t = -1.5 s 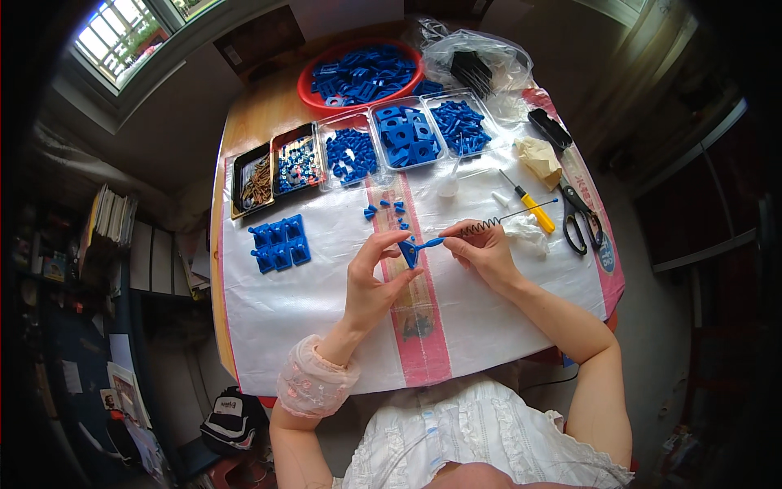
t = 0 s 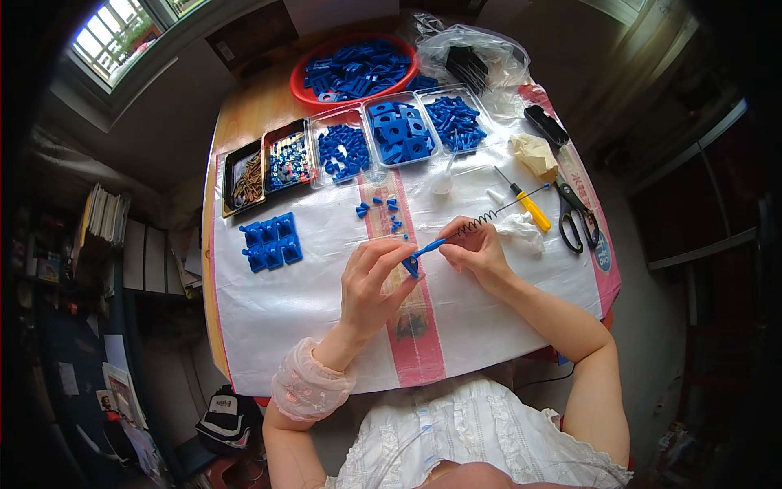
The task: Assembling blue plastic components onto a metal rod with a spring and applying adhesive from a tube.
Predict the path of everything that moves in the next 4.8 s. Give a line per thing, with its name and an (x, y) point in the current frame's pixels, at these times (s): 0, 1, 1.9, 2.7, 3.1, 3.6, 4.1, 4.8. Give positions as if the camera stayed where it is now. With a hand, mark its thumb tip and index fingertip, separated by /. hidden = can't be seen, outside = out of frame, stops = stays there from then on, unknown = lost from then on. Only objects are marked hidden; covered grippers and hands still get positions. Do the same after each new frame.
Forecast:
left hand: (418, 274)/(413, 248) (413, 273)/(425, 251) (415, 273)/(429, 251) (401, 257)/(434, 269) (408, 260)/(436, 270) (413, 267)/(429, 264) (424, 281)/(431, 261) (427, 286)/(429, 263)

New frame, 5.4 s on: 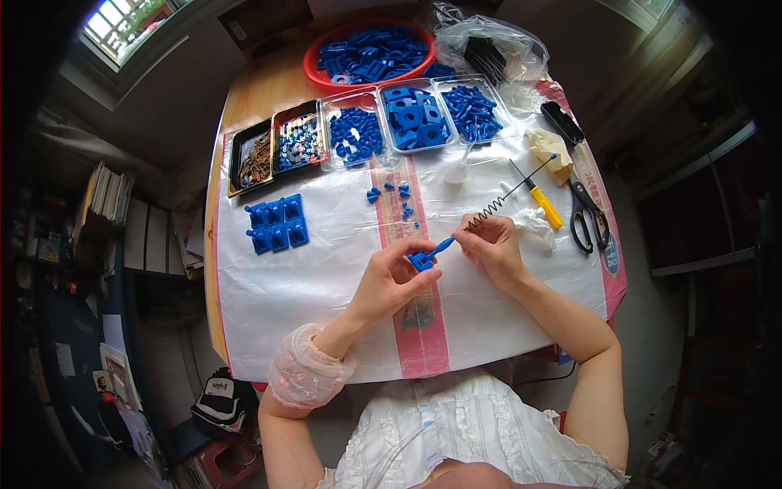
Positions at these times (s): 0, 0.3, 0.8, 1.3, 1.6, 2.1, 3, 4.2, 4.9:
coiled metal rod with blue plastic base: (477, 220) (479, 220) (474, 219) (472, 219) (474, 223) (473, 232) (468, 237) stops
left hand: (434, 274)/(435, 252) (440, 275)/(433, 244) (432, 273)/(434, 252) (422, 256)/(437, 254) (415, 246)/(435, 249) (431, 263)/(431, 248) (426, 258)/(427, 263) (433, 269)/(440, 261) (433, 271)/(440, 264)
right hand: (456, 236)/(458, 239) (456, 235)/(456, 237) (456, 236)/(455, 235) (456, 236)/(455, 235) (454, 239)/(452, 238) (447, 247)/(449, 248) (441, 257)/(439, 253) (447, 267)/(440, 260) (447, 268)/(438, 259)

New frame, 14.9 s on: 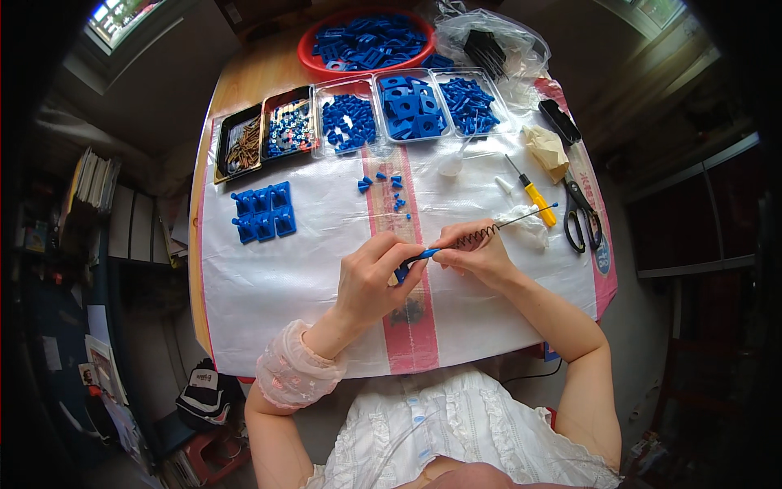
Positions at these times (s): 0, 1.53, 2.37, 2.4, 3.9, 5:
coiled metal rod with blue plastic base: (466, 240) (442, 215) (440, 216) (440, 215) (465, 224) (467, 238)
left hand: (419, 258)/(418, 251) (398, 241)/(394, 237) unknown
right hand: (435, 256)/(431, 251) (547, 166)/(535, 163) (547, 168)/(534, 160) (543, 170)/(528, 161) (449, 235)/(442, 231) (440, 251)/(440, 249)

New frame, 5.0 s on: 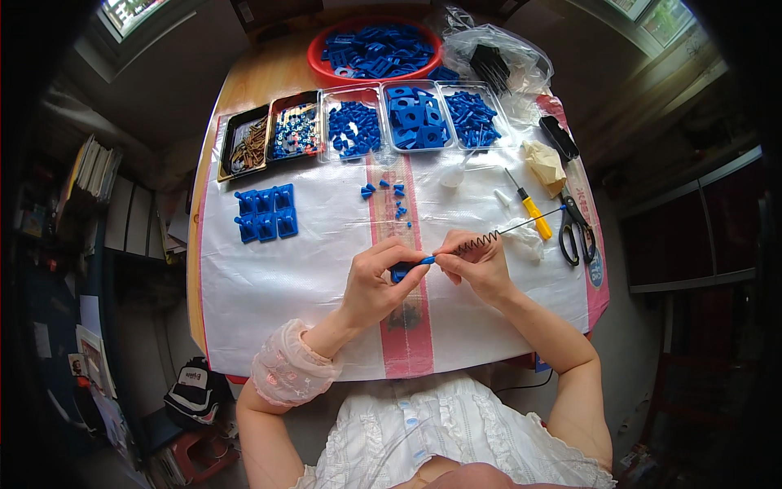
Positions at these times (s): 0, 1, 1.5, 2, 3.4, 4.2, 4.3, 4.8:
coiled metal rod with blue plastic base: (467, 247) (434, 214) (176, 167) (192, 173) stops
blue square plastic base with stem: (286, 225) (286, 225) (286, 225) (286, 225) (286, 225) (286, 225) (286, 225) (322, 229)
left hand: (425, 267)/(425, 259) (414, 252)/(411, 240) (209, 194)/(203, 194) (223, 187)/(218, 186) (230, 201)/(207, 189) (209, 227)/(204, 229) (250, 228)/(241, 229) (321, 228)/(310, 223)
right hand: (439, 259)/(440, 257) (447, 252)/(443, 228) (437, 257)/(427, 245) (430, 267)/(420, 260) stops

